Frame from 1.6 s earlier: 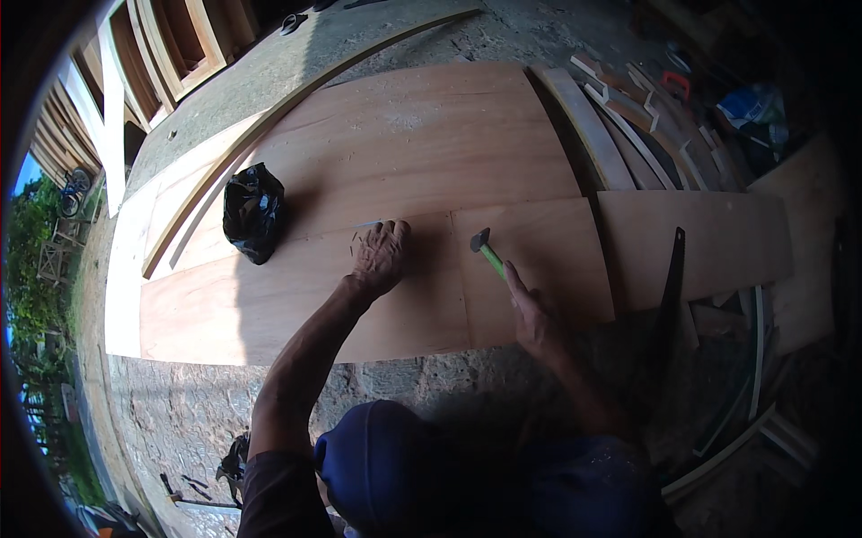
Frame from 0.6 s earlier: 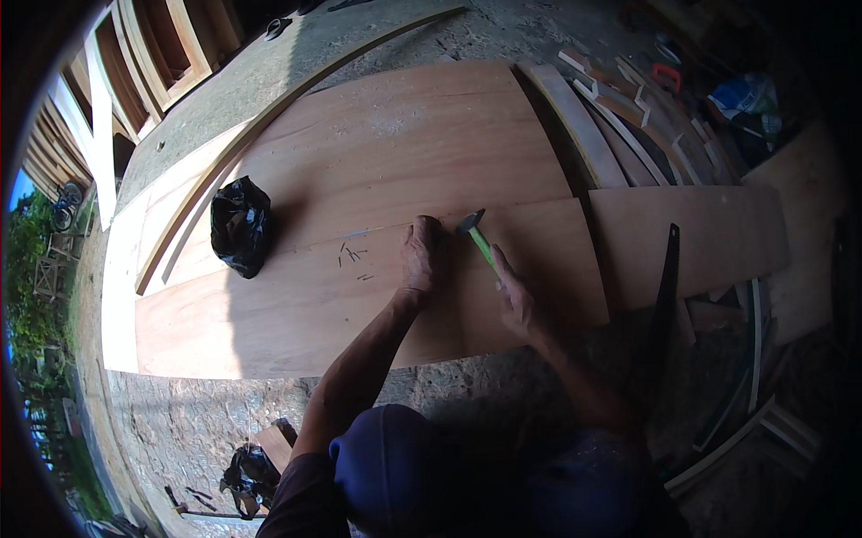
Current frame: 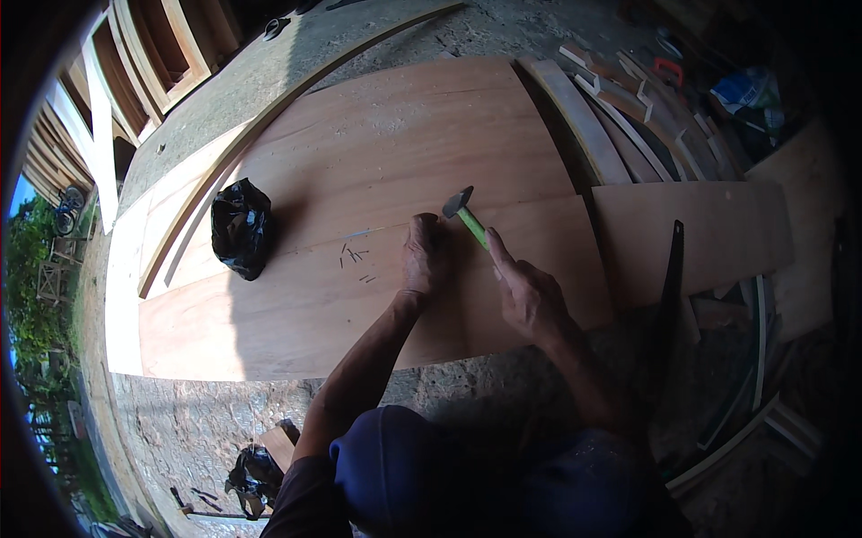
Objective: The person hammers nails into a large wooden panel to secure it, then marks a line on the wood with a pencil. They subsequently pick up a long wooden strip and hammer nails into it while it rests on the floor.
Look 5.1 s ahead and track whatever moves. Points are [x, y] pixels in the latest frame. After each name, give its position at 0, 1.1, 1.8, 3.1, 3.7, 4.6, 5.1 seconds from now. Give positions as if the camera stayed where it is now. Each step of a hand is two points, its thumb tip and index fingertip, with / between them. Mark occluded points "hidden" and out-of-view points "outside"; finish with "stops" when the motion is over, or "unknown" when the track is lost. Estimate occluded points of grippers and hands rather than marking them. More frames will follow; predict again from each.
hammer with green handle: [475, 229] [468, 254] [510, 252] [552, 226] [540, 216] [541, 215] [533, 222]
left hand: [442, 235]/[436, 224] [436, 234]/[425, 221] [364, 259]/[362, 248] [511, 204]/[506, 196] [515, 207]/[504, 192] [502, 201]/[492, 185] [509, 200]/[496, 186]
right hand: [502, 281]/[496, 229] [502, 294]/[486, 249] [522, 292]/[521, 257] [558, 272]/[564, 227] [555, 264]/[556, 221] [554, 260]/[558, 216] [551, 274]/[546, 230]

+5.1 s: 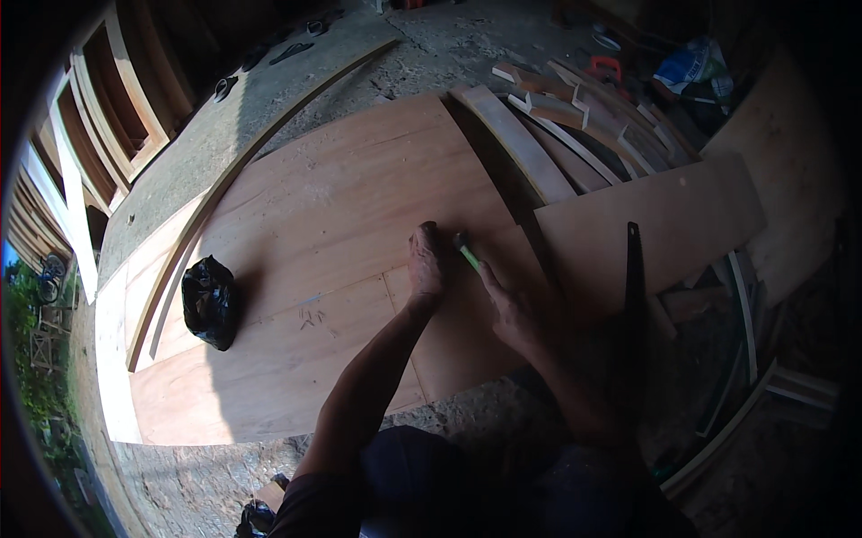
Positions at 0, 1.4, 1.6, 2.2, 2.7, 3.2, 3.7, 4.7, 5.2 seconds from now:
hammer with green handle: [471, 260] [519, 277] [559, 286] [549, 296] [542, 243] [527, 230] [526, 232] [513, 236] [532, 265]
left hand: [449, 239]/[435, 227] [326, 289]/[333, 281] [377, 256]/[386, 249] [496, 224]/[491, 222] [502, 227]/[496, 221] [501, 226]/[493, 222] [497, 227]/[484, 214] [477, 220]/[475, 209] [327, 325]/[321, 320]
right hand: [498, 306]/[485, 264] [532, 326]/[532, 284] [568, 329]/[574, 293] [550, 333]/[565, 296] [550, 280]/[556, 245] [540, 274]/[541, 239] [539, 271]/[538, 238] [538, 293]/[530, 251] [543, 308]/[541, 269]

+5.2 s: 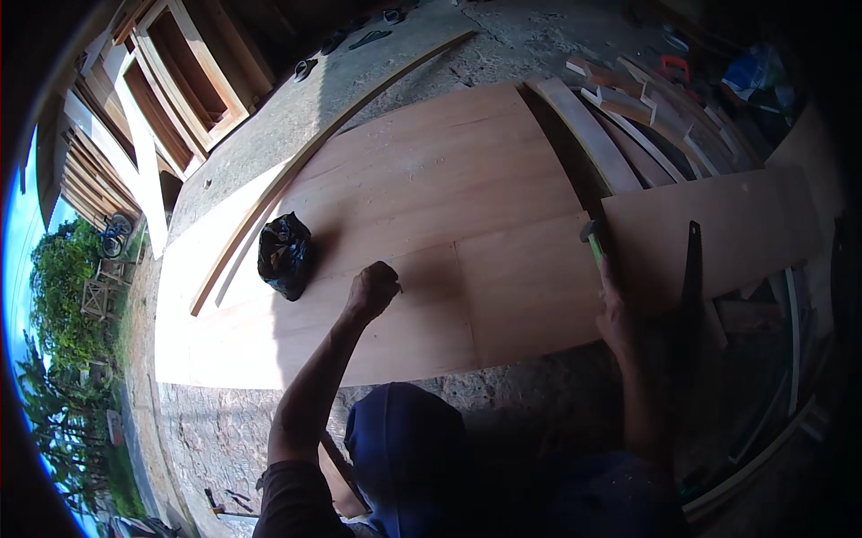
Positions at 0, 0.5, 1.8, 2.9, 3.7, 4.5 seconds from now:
hammer with green handle: [597, 252] [601, 254] [636, 307] [642, 315] [625, 312] [628, 313]
left hand: [397, 286]/[392, 281] [404, 290]/[408, 284] [590, 282]/[594, 261] [596, 285]/[595, 268] [596, 291]/[597, 274] [588, 286]/[592, 257]
right hand: [603, 296]/[605, 256] [605, 293]/[609, 258] [627, 350]/[647, 314] [636, 358]/[655, 323] [625, 361]/[636, 321] [623, 357]/[639, 318]

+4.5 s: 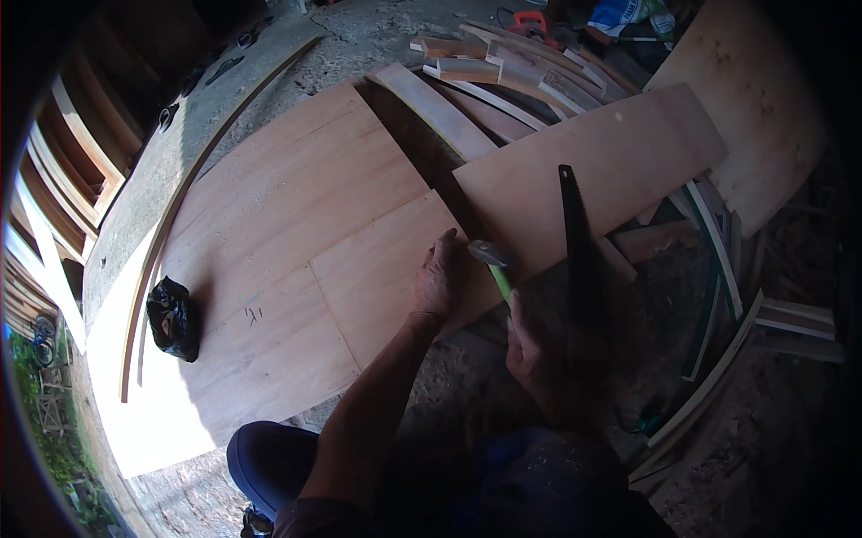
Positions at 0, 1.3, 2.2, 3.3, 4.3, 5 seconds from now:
hammer with green handle: [501, 280] [514, 290] [473, 244] [474, 226] [495, 221] [475, 234]
left hand: [458, 261]/[454, 232] [242, 301]/[239, 304] [309, 215]/[314, 209] [443, 226]/[440, 216] [440, 224]/[429, 211] [443, 221]/[435, 206]
right hand: [513, 325]/[513, 283] [520, 332]/[523, 296] [495, 287]/[492, 250] [494, 271]/[494, 233] [492, 271]/[497, 232] [503, 281]/[492, 240]

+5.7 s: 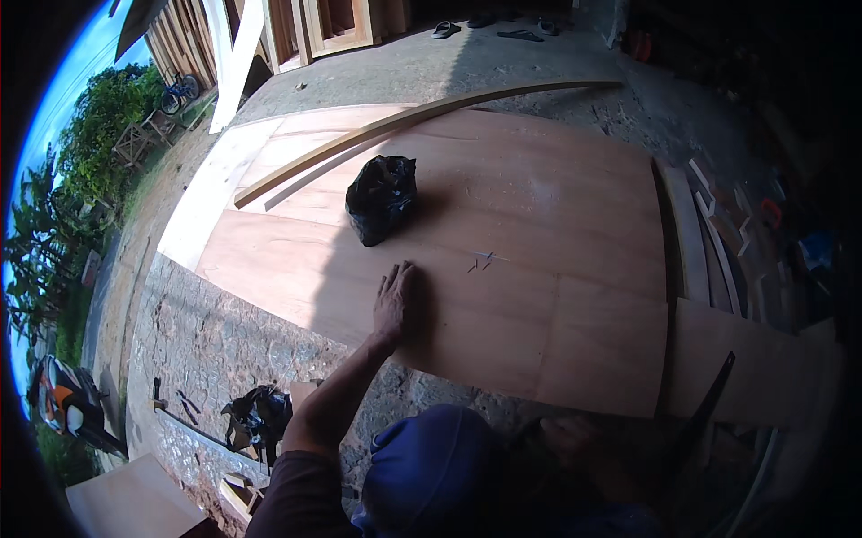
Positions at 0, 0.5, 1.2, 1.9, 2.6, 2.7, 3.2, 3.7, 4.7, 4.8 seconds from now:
black plastic bag of nails: [381, 196] [381, 196] [381, 196] [381, 196] [381, 196] [381, 196] [381, 196] [387, 195] [293, 278] [301, 329]
left hand: [424, 300]/[413, 268] [436, 299]/[430, 268] [419, 347]/[421, 324] [467, 391]/[478, 397] [482, 382]/[500, 391] [499, 382]/[518, 394] [396, 186]/[401, 215] [391, 199]/[371, 161] [298, 273]/[309, 271] [317, 325]/[322, 323]
right hand: [551, 446]/[543, 425] [483, 272]/[490, 242] [481, 361]/[472, 339] [513, 393]/[504, 372] [486, 421]/[470, 406] [502, 403]/[485, 386] [508, 338]/[496, 309] [491, 343]/[488, 312] [516, 339]/[502, 316] [564, 336]/[546, 308]

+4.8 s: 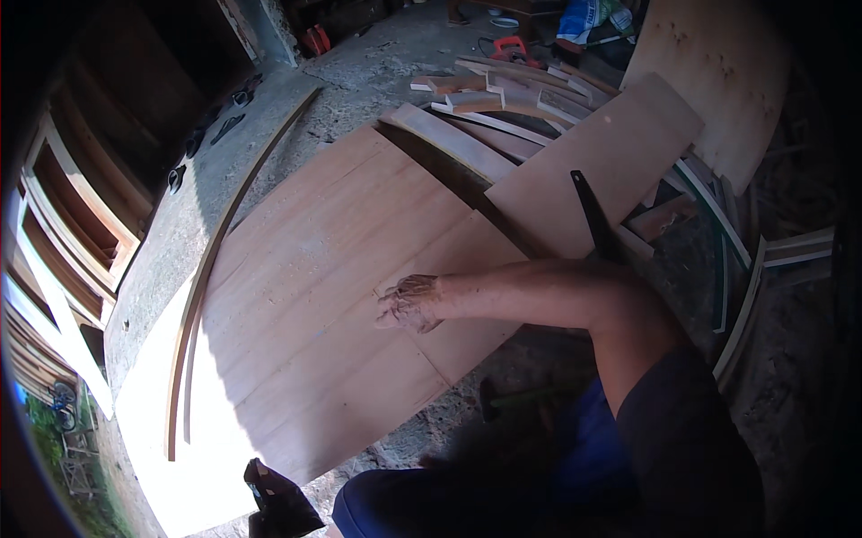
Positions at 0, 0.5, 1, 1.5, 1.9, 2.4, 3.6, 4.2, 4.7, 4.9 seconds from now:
black plastic bag of nails: [280, 503] [360, 520] [383, 512] [382, 514] hidden hidden hidden hidden hidden hidden
green pencil: hidden hidden hidden hidden hidden hidden [521, 201] [483, 187] [492, 222] [502, 210]
left hand: [282, 492]/[285, 487] outside/[364, 537] [309, 470]/[304, 472] [353, 511]/[349, 506] [375, 494]/[371, 477] [368, 432]/[364, 418] [453, 274]/[430, 253] stops
right hand: [419, 324]/[386, 322] [555, 264]/[543, 252] [523, 283]/[508, 272] [515, 287]/[499, 277] [549, 335]/[535, 322] [652, 365]/[652, 357] [492, 207]/[494, 207] [477, 198]/[479, 187] [486, 225]/[481, 223] [488, 211]/[486, 216]

